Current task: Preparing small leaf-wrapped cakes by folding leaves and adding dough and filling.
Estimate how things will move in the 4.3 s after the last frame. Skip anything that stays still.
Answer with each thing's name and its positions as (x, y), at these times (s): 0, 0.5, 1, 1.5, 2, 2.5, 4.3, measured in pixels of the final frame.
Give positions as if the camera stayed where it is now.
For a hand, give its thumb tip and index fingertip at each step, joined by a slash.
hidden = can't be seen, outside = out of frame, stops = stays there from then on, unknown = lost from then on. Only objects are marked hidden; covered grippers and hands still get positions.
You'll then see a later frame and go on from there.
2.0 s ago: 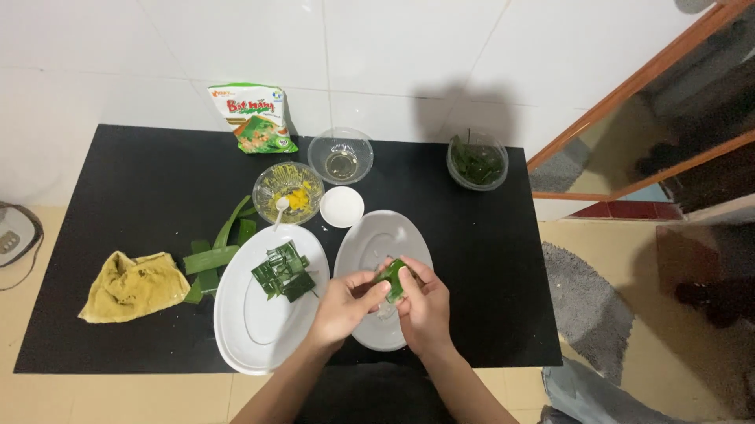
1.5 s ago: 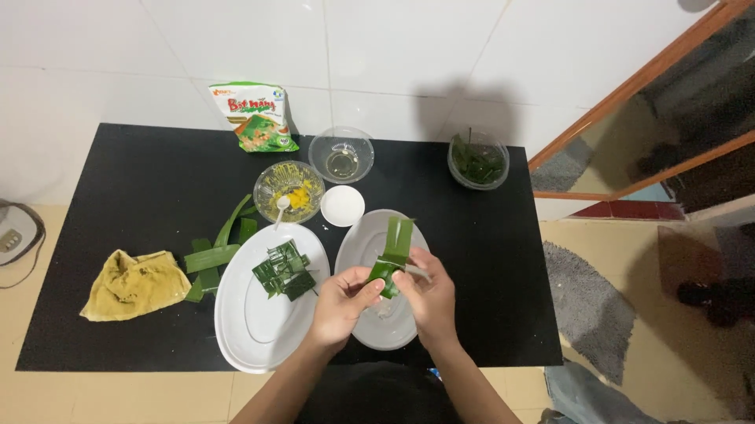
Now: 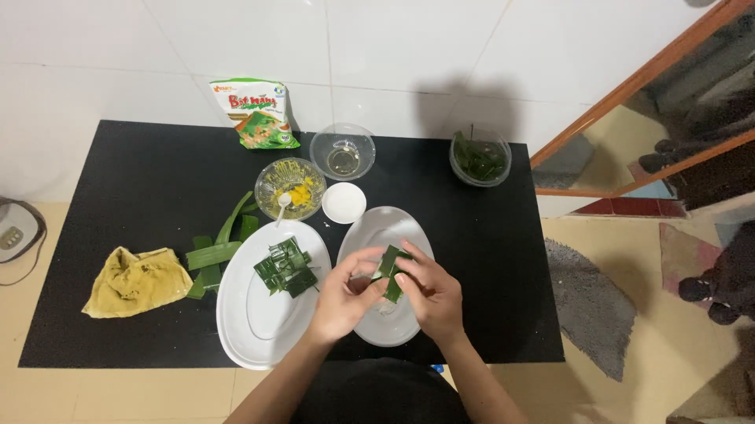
folded green leaf packet: (393, 273) (394, 283) (389, 289) (376, 291) (386, 287) (451, 284) hidden
left hand: (391, 280)/(384, 253) (379, 255)/(393, 254) (377, 273)/(390, 263) (373, 288)/(372, 264) (382, 284)/(380, 266) (437, 213)/(437, 208) (499, 135)/(493, 134)
right hand: (399, 275)/(397, 257) (395, 283)/(408, 253) (391, 283)/(389, 273) (375, 304)/(372, 278) (388, 305)/(389, 290) (458, 299)/(457, 287) unknown

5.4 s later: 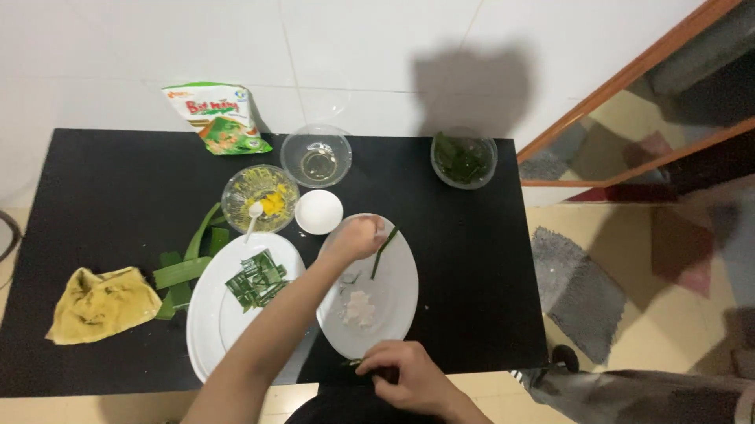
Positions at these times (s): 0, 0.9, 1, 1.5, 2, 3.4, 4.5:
folded green leaf packet: (368, 367) (412, 294) (407, 286) (379, 261) (373, 254) (376, 295) (390, 303)
thin green leaf tie strip: (382, 250) (388, 254) (402, 229) (343, 281) (352, 271) (352, 290) (405, 270)
left hand: (384, 238)/(378, 233) (387, 240)/(391, 236) (387, 228)/(399, 227) (364, 263)/(375, 251) (340, 287)/(345, 269) (355, 296)/(358, 278) (353, 288)/(362, 291)
right hand: (376, 379)/(358, 375) (422, 303)/(412, 287) (417, 295)/(407, 277) (382, 275)/(407, 220) (373, 272)/(383, 244) (379, 293)/(381, 275) (404, 297)/(410, 261)

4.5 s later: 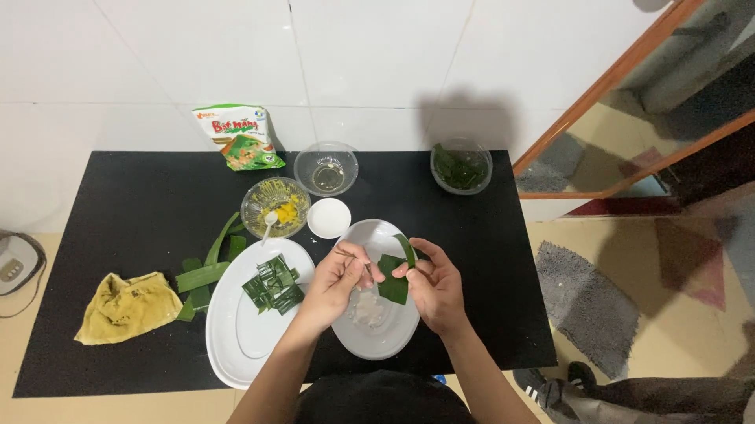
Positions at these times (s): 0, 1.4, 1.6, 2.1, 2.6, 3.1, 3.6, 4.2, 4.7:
folded green leaf packet: (394, 279) (387, 285) (386, 286) (388, 284) (386, 287) (382, 295) (379, 298) (375, 298) (383, 305)
thin green leaf tie strip: (406, 249) (392, 276) (379, 279) (387, 280) (386, 285) (376, 301) (382, 294) (378, 296) (389, 291)
left hand: (360, 259)/(368, 262) (389, 281)/(394, 280) (385, 281)/(385, 280) (387, 283)/(382, 271) (383, 286)/(387, 284) (382, 298)/(387, 290) (370, 283)/(372, 284) (367, 279)/(369, 281) (388, 289)/(387, 284)
right hand: (406, 274)/(411, 241) (387, 289)/(390, 269) (390, 285)/(390, 276) (392, 283)/(396, 280) (389, 284)/(397, 282) (391, 289)/(399, 288) (392, 302)/(410, 309) (390, 300)/(412, 306) (382, 299)/(398, 301)

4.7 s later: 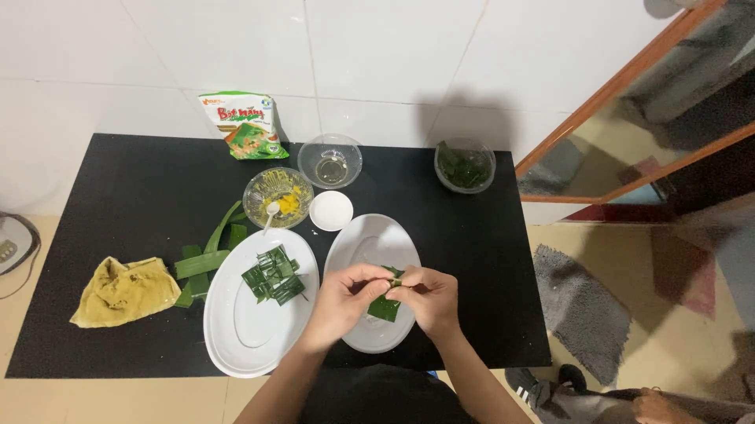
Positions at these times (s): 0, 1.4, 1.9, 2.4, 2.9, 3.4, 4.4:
folded green leaf packet: (386, 296) (369, 304) (370, 294) (366, 297) (370, 294) (373, 289) (378, 292)
thin green leaf tie strip: (393, 283) (376, 297) (378, 289) (373, 286) (374, 289) (376, 283) (382, 284)
left hand: (392, 280)/(391, 275) (377, 301)/(372, 298) (371, 287)/(365, 289) (371, 287)/(364, 288) (371, 285)/(365, 286) (373, 283)/(378, 279) (373, 285)/(376, 291)
right hand: (385, 290)/(401, 293) (378, 286)/(373, 289) (385, 285)/(381, 291) (375, 294)/(377, 280) (375, 296)/(380, 287) (380, 290)/(383, 283) (388, 283)/(392, 281)

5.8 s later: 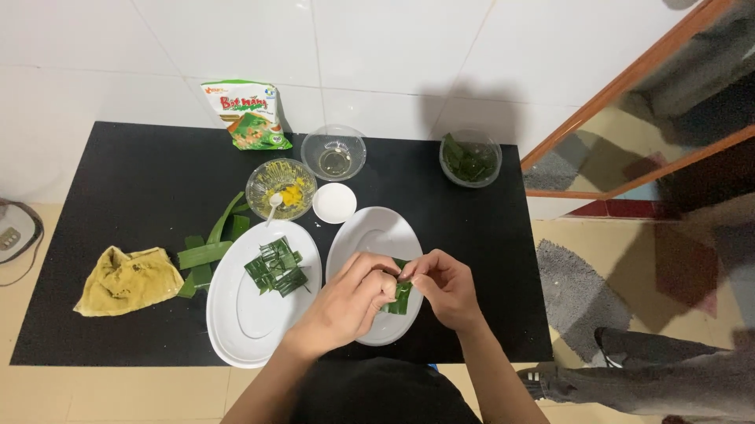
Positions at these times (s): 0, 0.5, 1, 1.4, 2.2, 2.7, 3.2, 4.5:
folded green leaf packet: (399, 287) (403, 285) (396, 280) (395, 281) (350, 285) (334, 282) (336, 281) (337, 291)
thin green leaf tie strip: (402, 285) (406, 283) (401, 281) (400, 278) (337, 288) (325, 287) (326, 288) (330, 301)
left hand: (390, 289)/(381, 298) (391, 292)/(384, 300) (392, 294)/(387, 292) (387, 279)/(382, 253) (355, 283)/(360, 284) (339, 281)/(344, 279) (335, 276)/(343, 278) (342, 284)/(348, 289)
right hand: (413, 275)/(414, 278) (426, 268)/(427, 274) (422, 266)/(422, 268) (413, 263)/(420, 267) (412, 263)/(421, 260) (391, 286)/(390, 282) (393, 289)/(388, 281) (390, 299)/(392, 309)

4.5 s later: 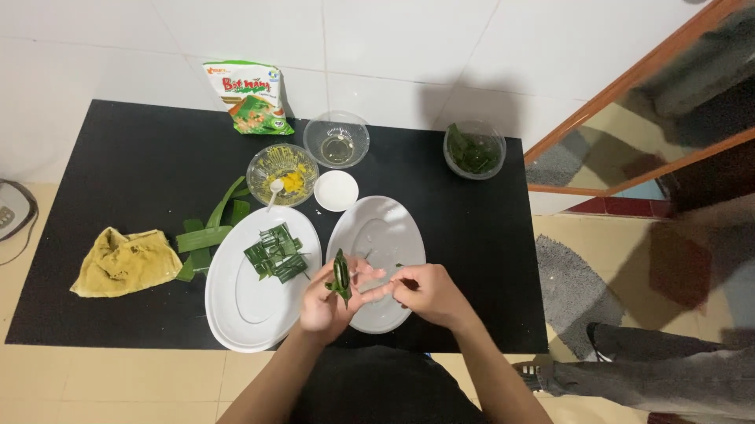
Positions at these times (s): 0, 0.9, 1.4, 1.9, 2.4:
folded green leaf packet: (341, 277) (245, 269) stops
yellow cloth: (125, 263) (125, 263) (125, 263) (119, 254) (45, 253)
left hand: (346, 270)/(353, 275) (229, 280)/(231, 277) (167, 276)/(151, 262) (162, 272)/(168, 265) (61, 262)/(31, 278)
right hand: (394, 287)/(395, 297) (397, 295)/(396, 305) (386, 290)/(385, 292) (373, 276)/(369, 285) (366, 264)/(360, 267)

